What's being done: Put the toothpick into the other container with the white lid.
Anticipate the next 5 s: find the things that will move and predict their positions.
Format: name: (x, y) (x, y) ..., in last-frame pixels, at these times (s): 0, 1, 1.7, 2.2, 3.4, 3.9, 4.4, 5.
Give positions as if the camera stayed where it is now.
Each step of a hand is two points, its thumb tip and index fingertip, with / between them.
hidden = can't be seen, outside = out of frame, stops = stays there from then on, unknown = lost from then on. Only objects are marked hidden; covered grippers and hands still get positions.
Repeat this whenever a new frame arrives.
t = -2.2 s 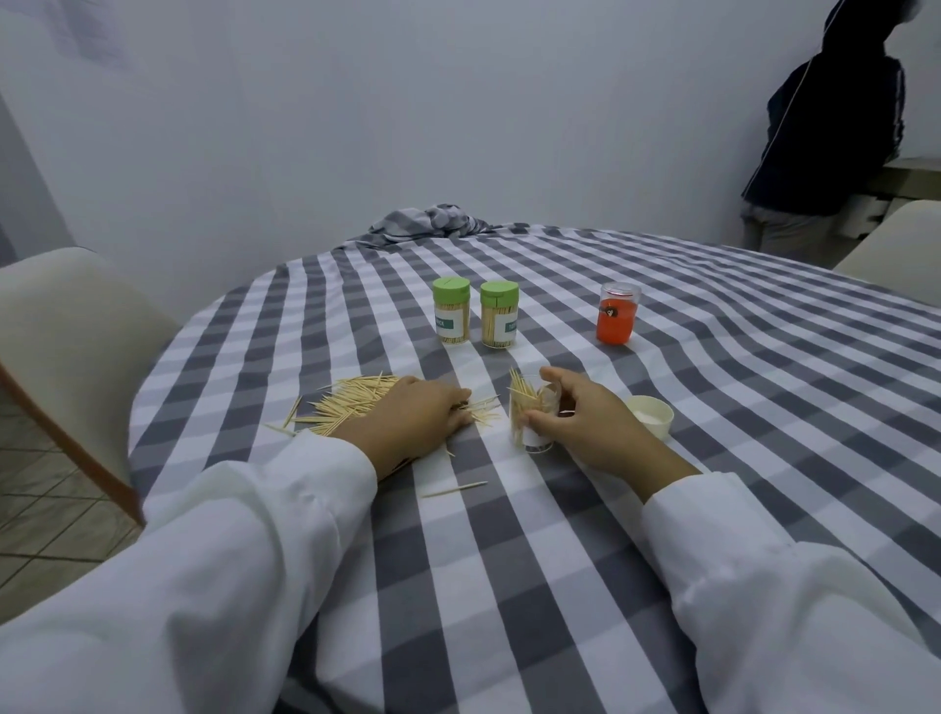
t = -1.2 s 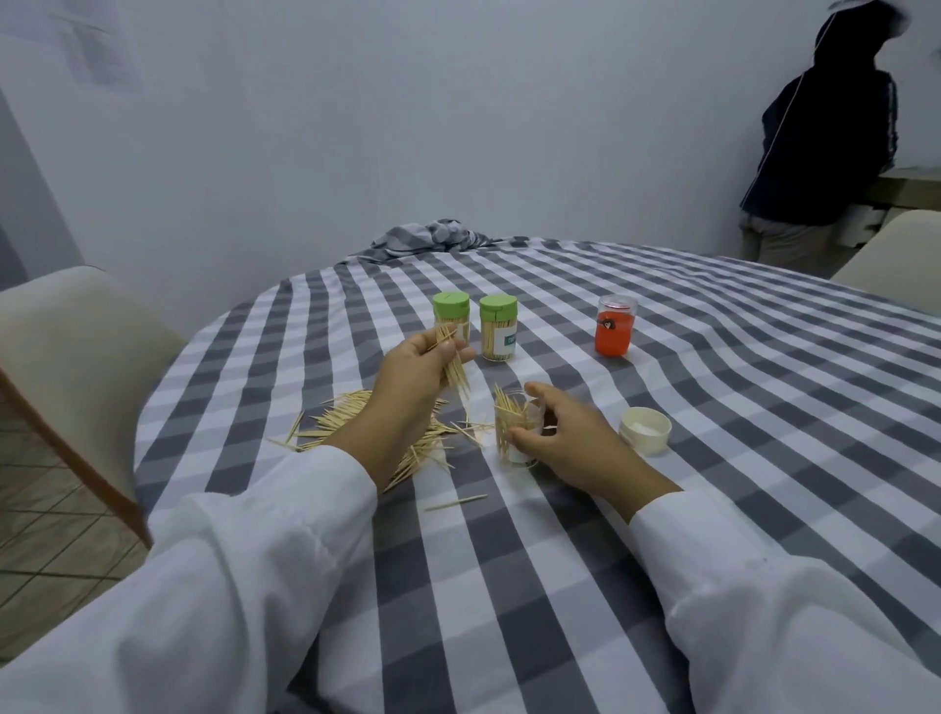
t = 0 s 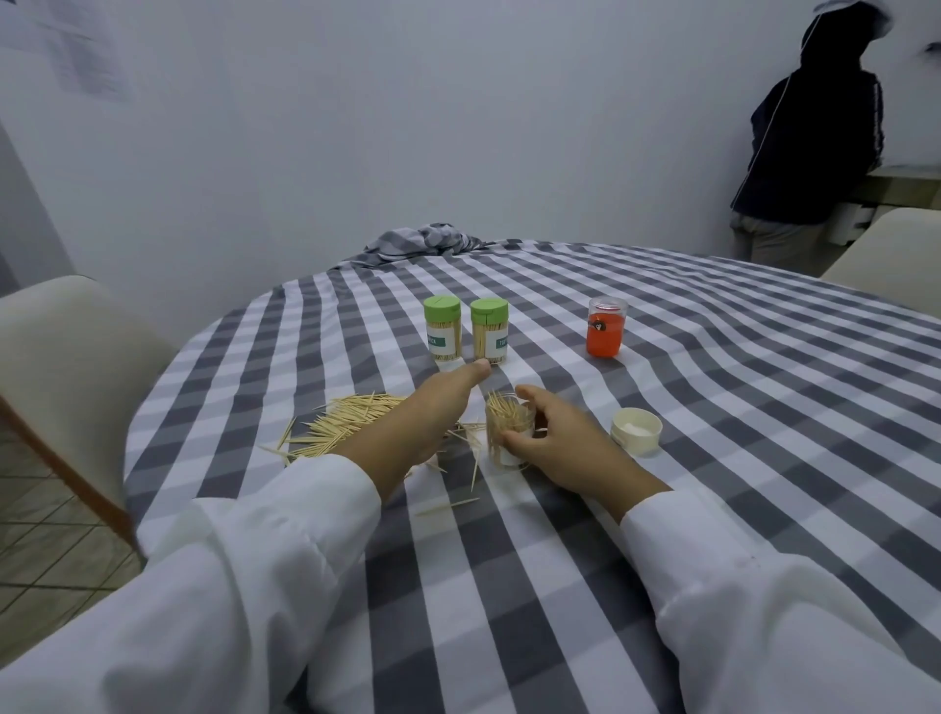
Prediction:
bunch of toothpicks: hidden hidden (435, 397) (450, 351) (505, 408) (503, 408) (502, 403) hidden
left hand: (492, 361)/(471, 369) (390, 432)/(415, 407) (429, 399)/(434, 377) (436, 330)/(444, 320) (492, 358)/(503, 352) (486, 399)/(483, 389) (475, 367)/(499, 368) (487, 368)/(498, 364)

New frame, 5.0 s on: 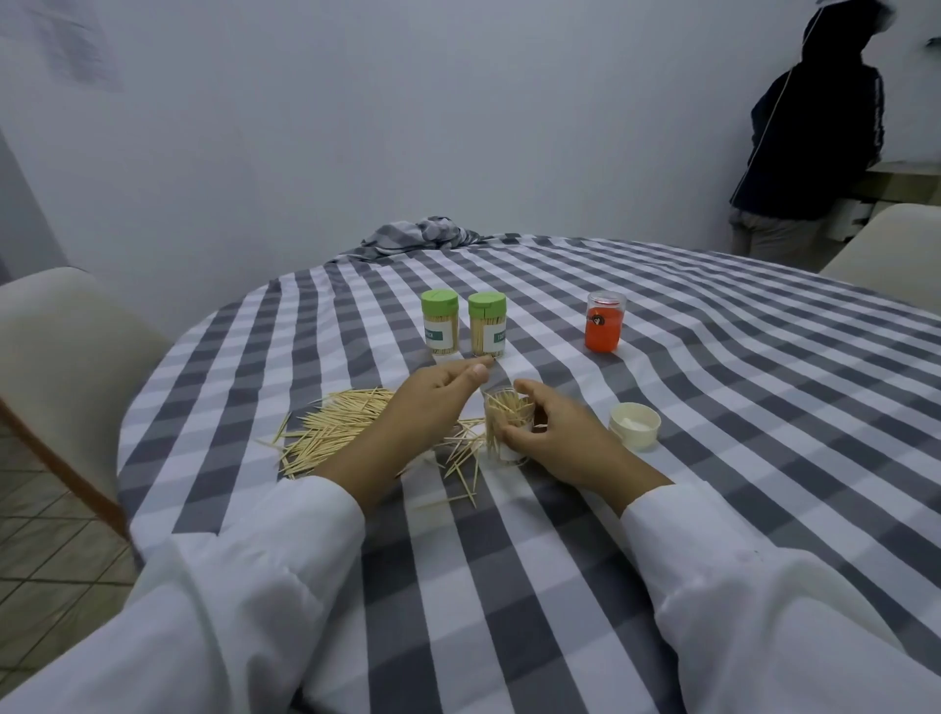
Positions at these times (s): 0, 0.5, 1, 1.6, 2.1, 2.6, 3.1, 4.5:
bunch of toothpicks: hidden hidden hidden (473, 358) (498, 394) hidden hidden hidden
left hand: (485, 362)/(497, 358) (398, 436)/(420, 412) (417, 408)/(440, 386) (469, 347)/(474, 330) (483, 354)/(498, 352) (489, 361)/(493, 336) (476, 358)/(477, 335) (407, 377)/(420, 374)
right hand: (494, 422)/(509, 372) (489, 424)/(505, 371) (490, 424)/(505, 371) (486, 426)/(500, 376) (488, 424)/(502, 373) (486, 423)/(500, 375) (485, 428)/(496, 380) (476, 433)/(494, 375)

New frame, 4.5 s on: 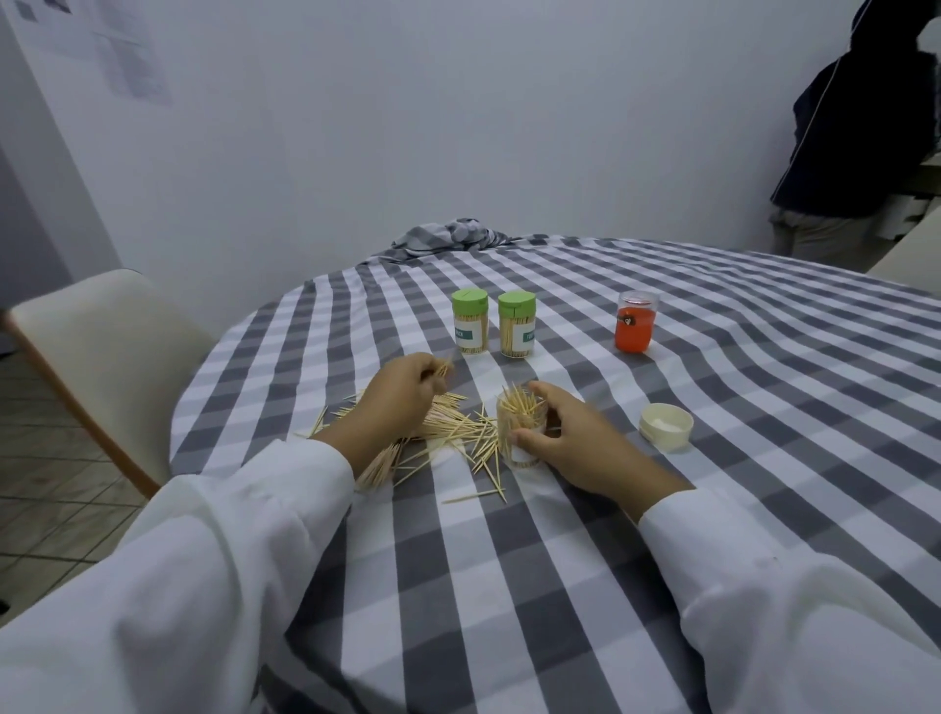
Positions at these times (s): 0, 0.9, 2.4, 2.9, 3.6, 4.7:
bunch of toothpicks: (441, 369) (520, 384) hidden hidden hidden hidden
left hand: (438, 374)/(450, 372) (503, 344)/(518, 340) (452, 434)/(476, 410) (451, 419)/(466, 415) (472, 337)/(484, 333) (492, 398)/(491, 377)

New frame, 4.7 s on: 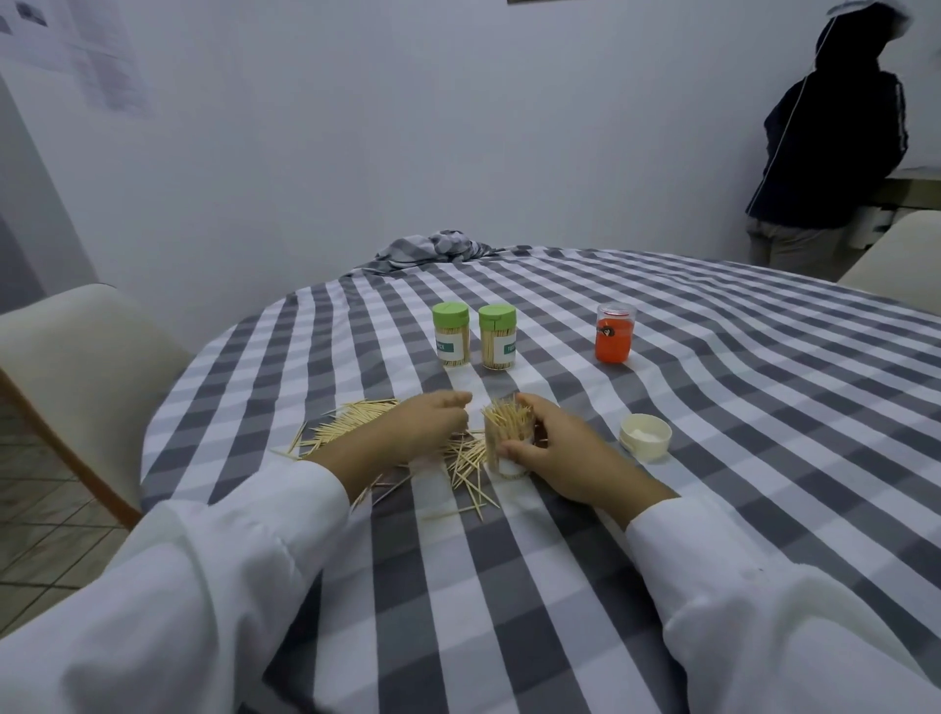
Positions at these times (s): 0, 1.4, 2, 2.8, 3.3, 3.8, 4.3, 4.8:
clear open toothpick container: (509, 440) (552, 433) (551, 433) (531, 437) (526, 436) (526, 435) (512, 438) (511, 439)
bunch of toothpicks: hidden hidden hidden (444, 392) (493, 357) (519, 405) hidden hidden
left hand: (471, 411)/(471, 390) (476, 433)/(500, 415) (456, 450)/(483, 439) (437, 404)/(444, 363) (487, 346)/(487, 318) (508, 365)/(517, 349) (414, 471)/(442, 418) (416, 435)/(442, 426)
right hand: (495, 442)/(510, 386) (541, 431)/(552, 382) (537, 432)/(552, 382) (518, 433)/(533, 381) (515, 432)/(529, 383) (516, 431)/(528, 382) (498, 439)/(514, 386) (497, 438)/(513, 385)

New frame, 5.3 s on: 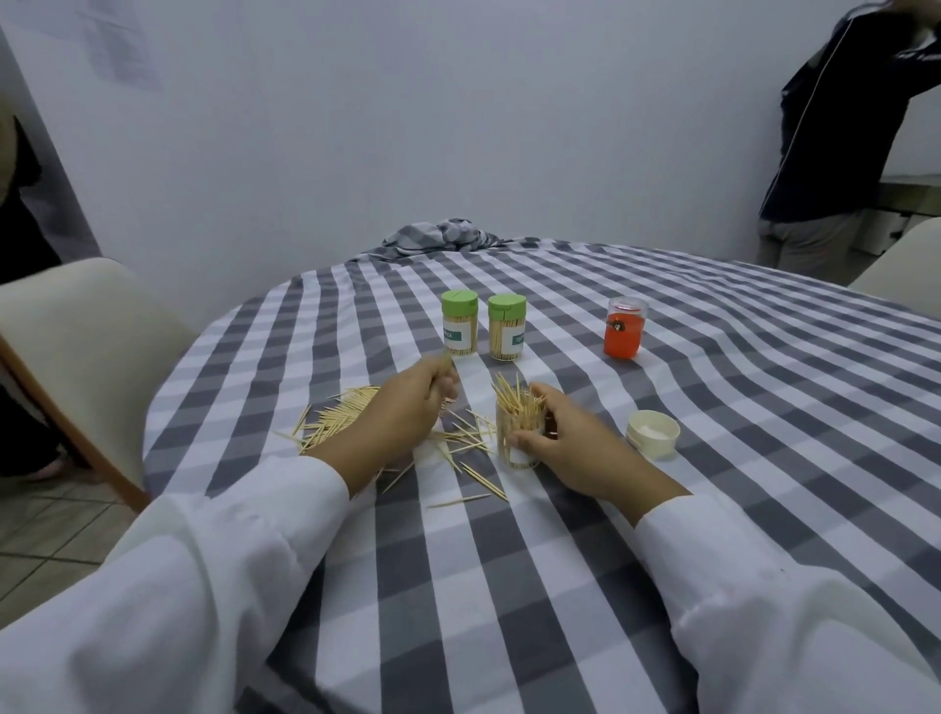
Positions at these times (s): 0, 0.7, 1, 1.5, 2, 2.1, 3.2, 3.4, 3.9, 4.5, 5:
bunch of toothpicks: (447, 387) (509, 396) hidden hidden hidden hidden hidden hidden hidden hidden hidden
left hand: (448, 373)/(459, 377) (502, 352)/(515, 351) (489, 352)/(491, 338) (401, 410)/(437, 378) (413, 411)/(431, 403) (413, 407)/(427, 404) (491, 344)/(508, 333) (506, 356)/(495, 328) (515, 442)/(522, 390) (529, 438)/(526, 394) (537, 441)/(531, 398)
right hand: (505, 430)/(522, 376) (506, 430)/(513, 386) (508, 430)/(515, 381) (505, 430)/(519, 378) (504, 429)/(519, 378) (504, 431)/(519, 378) (505, 430)/(515, 380) (506, 432)/(515, 381) (490, 376)/(494, 332) (526, 378)/(513, 340) (517, 371)/(530, 329)

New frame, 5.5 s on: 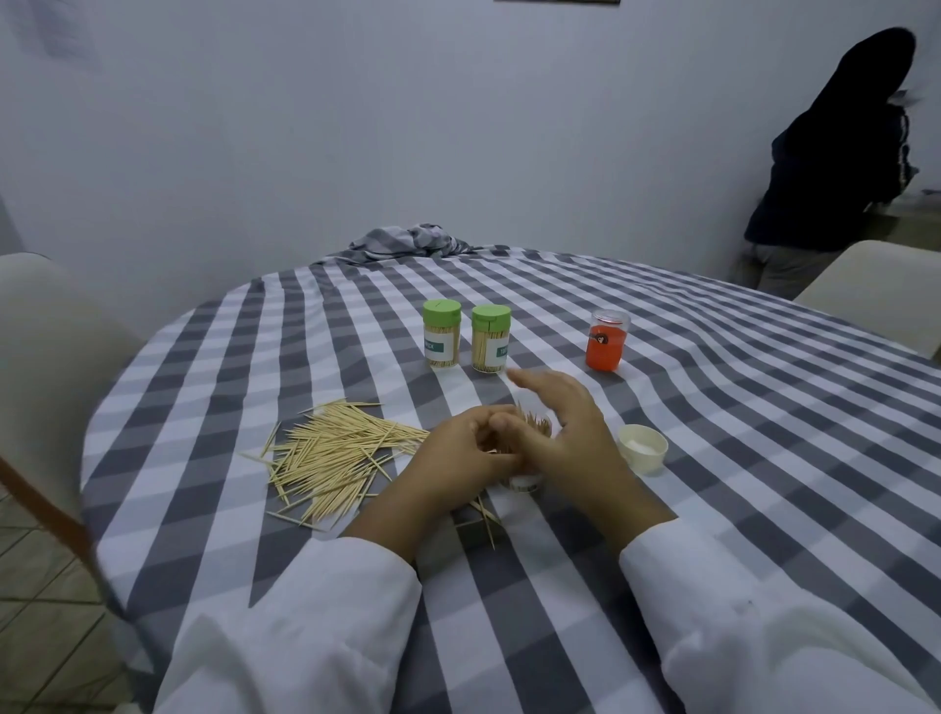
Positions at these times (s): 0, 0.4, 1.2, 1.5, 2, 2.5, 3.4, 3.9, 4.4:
clear open toothpick container: (520, 453) (514, 454) (497, 457) (494, 457) (498, 456) (511, 455) stops
bunch of toothpicks: hidden hidden hidden hidden (380, 413) (454, 361) (516, 420) hidden hidden
left hand: (526, 462)/(528, 424) (528, 459)/(520, 410) (355, 429)/(390, 393) (343, 434)/(379, 420) (369, 404)/(377, 422) (452, 341)/(465, 338) (530, 347)/(521, 335) (520, 386)/(529, 389) (427, 421)/(448, 381)
right hand: (495, 405)/(503, 362) (516, 400)/(503, 386) (477, 455)/(489, 385) (473, 459)/(487, 391) (474, 462)/(488, 397) (487, 458)/(499, 396) (489, 451)/(499, 398) (492, 451)/(500, 393) (492, 457)/(504, 389)

